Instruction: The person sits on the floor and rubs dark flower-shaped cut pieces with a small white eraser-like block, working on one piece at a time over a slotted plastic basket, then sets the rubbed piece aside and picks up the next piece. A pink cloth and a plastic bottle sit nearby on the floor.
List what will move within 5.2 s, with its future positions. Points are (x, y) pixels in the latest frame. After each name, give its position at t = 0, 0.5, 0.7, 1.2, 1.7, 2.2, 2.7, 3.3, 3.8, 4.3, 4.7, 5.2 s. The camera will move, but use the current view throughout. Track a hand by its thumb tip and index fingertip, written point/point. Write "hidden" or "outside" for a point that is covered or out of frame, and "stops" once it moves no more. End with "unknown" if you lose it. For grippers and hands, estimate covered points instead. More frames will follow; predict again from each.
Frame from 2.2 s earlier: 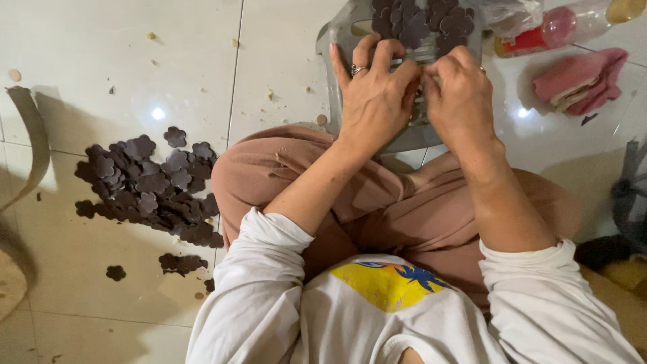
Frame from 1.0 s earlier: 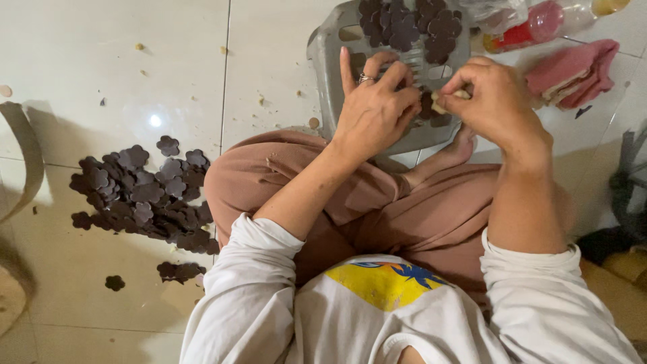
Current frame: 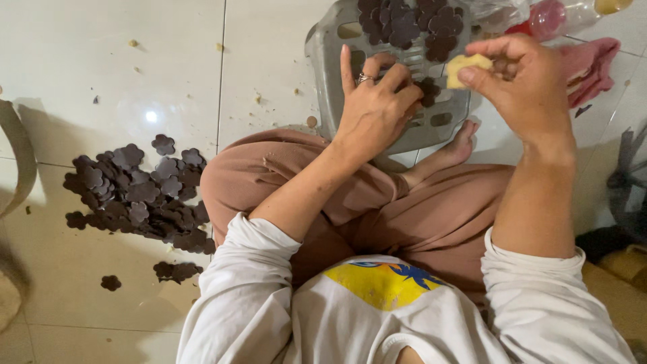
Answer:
small pale yellow sponge block: (466, 70) (445, 74) (439, 91) (442, 87) (438, 83) (436, 89) (454, 81) (481, 63) outside outside outside outside
dark flower-shaped piece: (427, 92) (424, 87) (422, 87) (424, 84) (416, 77) stops
left hand: (417, 108)/(418, 98) (411, 96)/(410, 95) (409, 97)/(408, 97) (412, 98)/(409, 96) (408, 94)/(413, 86) stops
right hand: (460, 76)/(466, 57) (442, 76)/(448, 70) (433, 90)/(438, 85) (448, 80)/(450, 74) (437, 82)/(439, 70) (433, 85)/(437, 79) (444, 79)/(450, 74) (488, 57)/(493, 50) (626, 4)/outside outside (563, 15)/outside (551, 0)/outside

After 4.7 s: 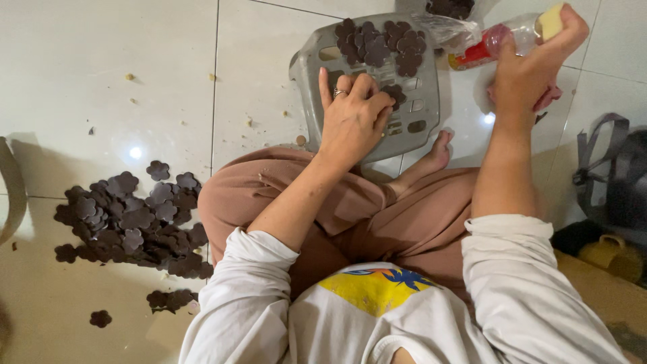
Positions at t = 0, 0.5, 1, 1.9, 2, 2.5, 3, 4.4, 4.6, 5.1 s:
small pale yellow sponge block: (552, 21) (556, 18) (630, 36) (646, 28) (599, 22) (553, 21) (482, 49) (424, 100) (403, 104) (402, 102)
plastic bottle with red label and yellow cap: (502, 41) (506, 38) (552, 19) (565, 29) (536, 30) (504, 39) stops
right hand: (509, 40)/(559, 11) (498, 28)/outside (573, 11)/(645, 19) outside (531, 12)/outside (518, 36)/(563, 5) (494, 60)/(495, 46) (422, 101)/(427, 92) (405, 104)/(407, 98) (401, 106)/(401, 94)

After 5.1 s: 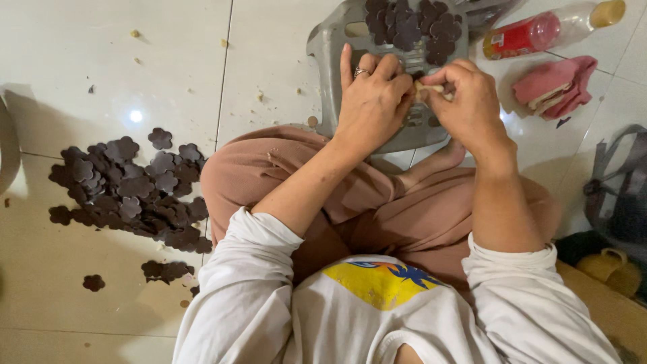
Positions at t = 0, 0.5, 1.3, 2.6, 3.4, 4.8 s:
small pale yellow sponge block: (428, 89) (426, 84) (480, 62) (412, 73) (409, 71) (483, 17)
dark flower-shaped piece: (418, 81) (414, 79) (393, 84) (396, 80) (397, 73) (425, 68)
left hand: (407, 95)/(405, 93) (406, 93)/(403, 92) (390, 87)/(389, 76) (395, 78)/(395, 75) (398, 71)/(396, 70) (418, 82)/(424, 81)
right hand: (425, 93)/(427, 81) (424, 83)/(424, 76) (482, 68)/(489, 51) (408, 75)/(412, 67) (406, 72)/(409, 69) (500, 11)/(496, 4)

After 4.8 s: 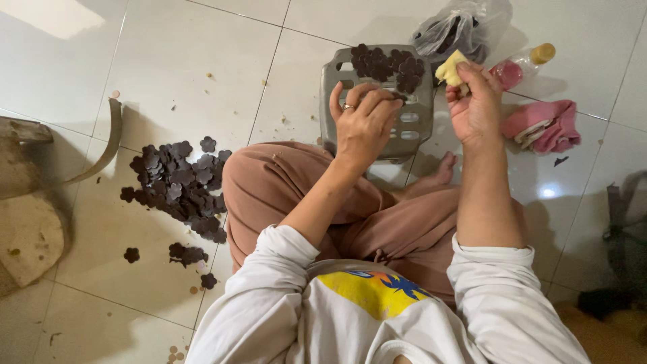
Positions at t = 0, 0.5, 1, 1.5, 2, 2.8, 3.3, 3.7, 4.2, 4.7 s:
small pale yellow sponge block: (452, 69) (398, 113) (416, 121) (440, 98) (444, 93) (401, 102) (400, 100) (401, 100) (407, 109) (405, 119)
dark flower-shaped piece: (397, 97) (395, 109) (393, 119) hidden hidden hidden hidden hidden hidden hidden
left hand: (394, 108)/(397, 106) (387, 127)/(392, 121) (388, 127)/(390, 123) (175, 163)/(176, 164) (388, 92)/(380, 75) (388, 99)/(385, 101) (390, 100)/(388, 102) stops
right hand: (463, 64)/(461, 60) (394, 114)/(397, 108) (417, 118)/(418, 112) (440, 96)/(446, 90) (442, 93)/(449, 86) (400, 105)/(402, 97) (403, 100)/(405, 95) (405, 100)/(407, 96) (408, 109)/(412, 106) (406, 122)/(406, 119)

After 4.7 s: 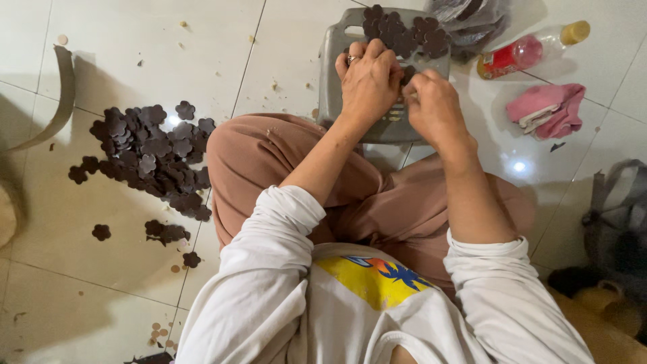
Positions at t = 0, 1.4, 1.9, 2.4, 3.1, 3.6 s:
small pale yellow sponge block: (408, 91) (428, 70) (418, 74) (418, 73) (422, 69) (422, 69)
dark flower-shaped piece: (406, 75) (361, 76) (376, 86) (376, 87) (371, 82) (379, 87)
left hand: (397, 74)/(391, 73) (375, 78)/(372, 74) (380, 86)/(375, 82) (389, 94)/(388, 83) (386, 83)/(380, 78) (388, 93)/(398, 80)
right hand: (409, 94)/(410, 90) (419, 66)/(429, 66) (412, 78)/(420, 77) (410, 77)/(421, 72) (414, 71)/(426, 68) (413, 72)/(426, 68)

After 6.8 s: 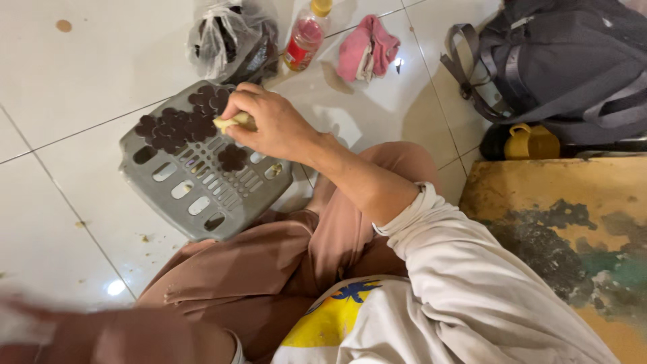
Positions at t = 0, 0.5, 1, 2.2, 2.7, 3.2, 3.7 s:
small pale yellow sponge block: (231, 122) (243, 100) (233, 147) (218, 152) (222, 145) (220, 147) (215, 146)
dark flower-shaped piece: (233, 158) (233, 158) (233, 153) (221, 166) (218, 162) (216, 161) (211, 160)
left hand: (156, 263)/(30, 265) (225, 170)/(222, 159) (242, 181)/(232, 155) (230, 166)/(223, 168) (224, 170)/(216, 165) stops
right hand: (230, 130)/(232, 118) (245, 111)/(237, 96) (233, 147)/(231, 141) (225, 154)/(224, 152) (225, 156)/(223, 139) (223, 147)/(225, 140) (212, 140)/(220, 136)

